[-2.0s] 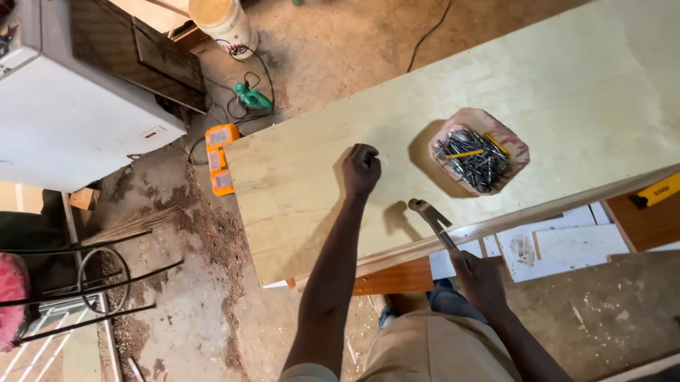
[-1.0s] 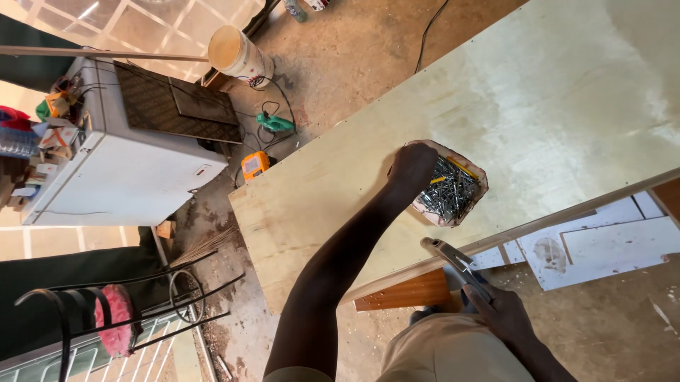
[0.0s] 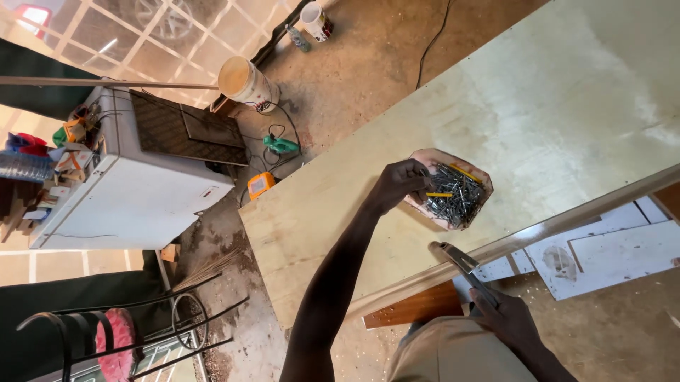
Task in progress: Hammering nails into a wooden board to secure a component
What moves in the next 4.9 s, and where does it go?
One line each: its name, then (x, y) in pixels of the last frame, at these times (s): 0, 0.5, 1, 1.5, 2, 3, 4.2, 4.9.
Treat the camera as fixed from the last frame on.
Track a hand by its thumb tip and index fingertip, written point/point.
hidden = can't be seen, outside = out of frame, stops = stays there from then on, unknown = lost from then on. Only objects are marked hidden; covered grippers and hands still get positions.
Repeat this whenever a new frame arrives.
left hand: (431, 182)/(428, 181) (423, 181)/(426, 180) (419, 178)/(420, 179) (432, 181)/(432, 176) (424, 177)/(426, 175) (432, 166)/(433, 180) (447, 182)/(438, 186) (436, 178)/(435, 179)
right hand: (473, 294)/(483, 317) (466, 297)/(474, 319) (463, 296)/(477, 322) (463, 295)/(471, 317) (461, 293)/(479, 318) (458, 294)/(475, 320) (459, 298)/(478, 321) (464, 300)/(477, 319)

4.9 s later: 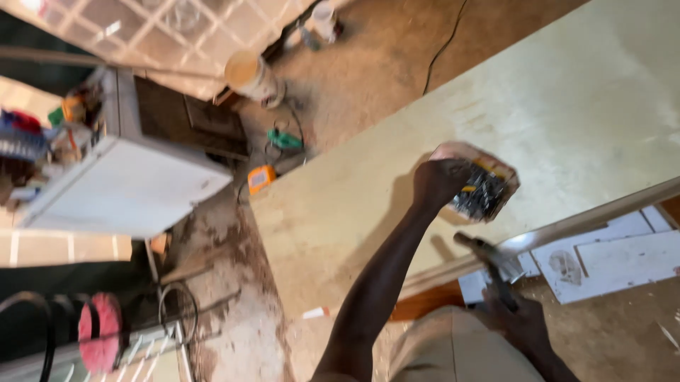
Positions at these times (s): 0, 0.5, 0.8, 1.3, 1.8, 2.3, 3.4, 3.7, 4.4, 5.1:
claw hammer: (494, 271) (511, 234) (486, 243) (439, 253) (448, 260) (420, 235) (380, 179) (381, 181) (386, 174) (377, 168)
small steel nail: hidden (471, 261) (454, 281) (436, 280) hidden hidden (370, 165) (370, 164) (366, 163) hidden
left hand: (465, 172)/(462, 174) (465, 253)/(468, 250) (449, 278)/(450, 272) (436, 282)/(434, 275) (362, 167)/(367, 164) (359, 168)/(364, 170) (367, 169)/(371, 165) (367, 170)/(369, 165) (360, 168)/(361, 162) (338, 172)/(346, 168)
right hand: (486, 295)/(498, 315) (474, 265)/(471, 273) (458, 281)/(463, 289) (436, 284)/(452, 307) (443, 293)/(451, 304) (420, 263)/(428, 286) (387, 195)/(392, 220) (384, 199)/(397, 222) (380, 198)/(385, 222) (385, 188)/(389, 215)

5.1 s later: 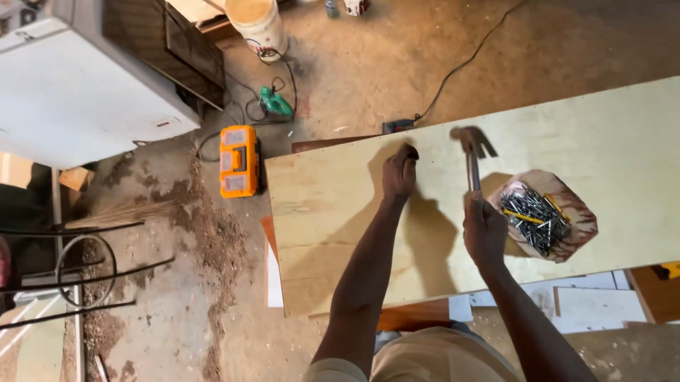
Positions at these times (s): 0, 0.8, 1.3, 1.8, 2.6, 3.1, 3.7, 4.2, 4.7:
claw hammer: (473, 168) (495, 320) (509, 330) (506, 349) outside outside outside outside outside
left hand: (413, 158)/(419, 156) (415, 154)/(416, 150) (448, 300)/(453, 290) (481, 364)/(489, 354) outside outside outside outside outside
right hand: (477, 193)/(468, 223) (501, 342)/(506, 370) (491, 349)/(492, 373) (489, 375)/(485, 373) outside outside outside outside outside

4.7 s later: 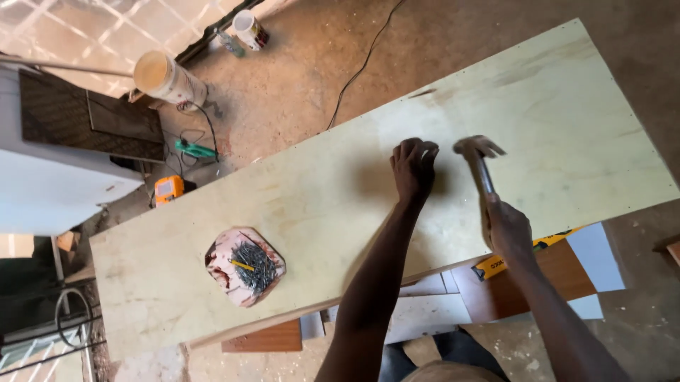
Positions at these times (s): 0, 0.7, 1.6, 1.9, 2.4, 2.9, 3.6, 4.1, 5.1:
claw hammer: (482, 175) (478, 159) (481, 158) (475, 161) (476, 155) (497, 151) (471, 221) (395, 298) (378, 323)
left hand: (436, 149)/(434, 147) (442, 143)/(439, 142) (439, 145)/(436, 145) (439, 146)/(438, 144) (434, 146)/(436, 141) (422, 151)/(431, 135) (395, 223)/(402, 206) (227, 281)/(229, 278) (236, 251)/(231, 239)
right hand: (488, 193)/(479, 216) (488, 180)/(481, 210) (487, 184)/(483, 211) (486, 181)/(481, 209) (486, 178)/(479, 210) (497, 177)/(478, 208) (475, 241)/(471, 270) (394, 317)/(397, 350) (377, 344)/(382, 373)

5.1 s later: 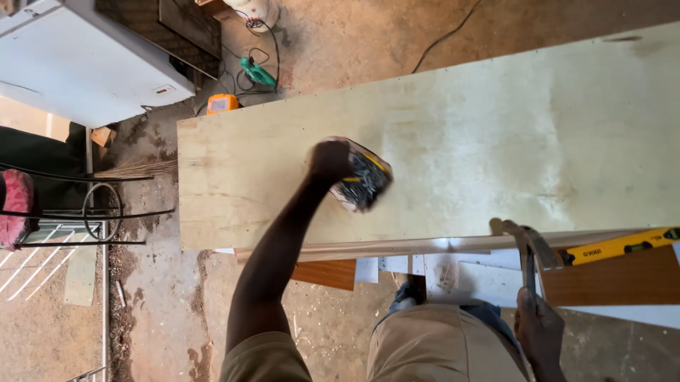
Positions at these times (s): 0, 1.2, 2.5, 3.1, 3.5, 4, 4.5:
claw hammer: (528, 267) (503, 249) (472, 227) (491, 227) (489, 227) (480, 226) (479, 227)
pink container of nails: (355, 174) (316, 169) stops
small steel nail: hidden (474, 274) (446, 195) (449, 187) (448, 187) (447, 186) hidden
left hand: (350, 169)/(344, 155) (472, 278)/(472, 269) (443, 189)/(445, 190) (448, 196)/(448, 193) (447, 194)/(447, 194) (446, 196)/(448, 193) (435, 192)/(448, 184)
right hand: (524, 288)/(523, 318) (477, 281)/(477, 289) (484, 244)/(482, 273) (502, 253)/(484, 283) (499, 247)/(486, 279) (493, 247)/(486, 278) (489, 250)/(484, 272)

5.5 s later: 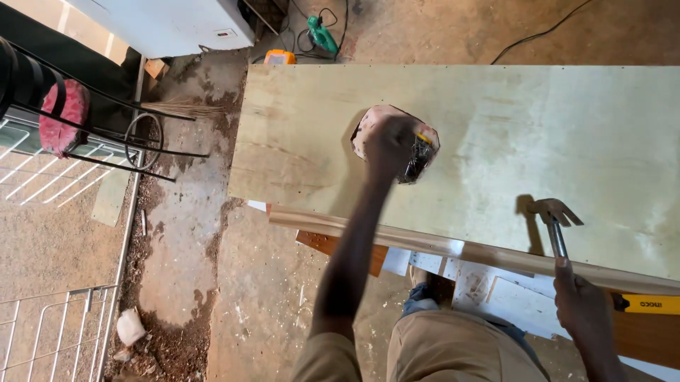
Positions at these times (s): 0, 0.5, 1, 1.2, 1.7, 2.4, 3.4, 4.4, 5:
claw hammer: (557, 238) (558, 239) (559, 240) (558, 238) (557, 239) (560, 240) (627, 269) (561, 171) (575, 170)
small steel nail: hidden hidden hidden hidden hidden hidden (562, 285) (524, 147) (531, 142)
left hand: (413, 136)/(415, 141) (382, 133)/(389, 136) (393, 147)/(396, 131) (385, 137)/(383, 136) (374, 135)/(376, 139) (376, 129)/(385, 120) (570, 293)/(571, 280) (526, 154)/(518, 154) (529, 153)/(521, 153)
right hand: (561, 254)/(566, 305) (562, 258)/(565, 302) (563, 260)/(564, 306) (563, 261)/(565, 303) (563, 257)/(560, 307) (565, 263)/(561, 299) (572, 295)/(570, 303) (569, 189)/(559, 221) (579, 194)/(569, 219)

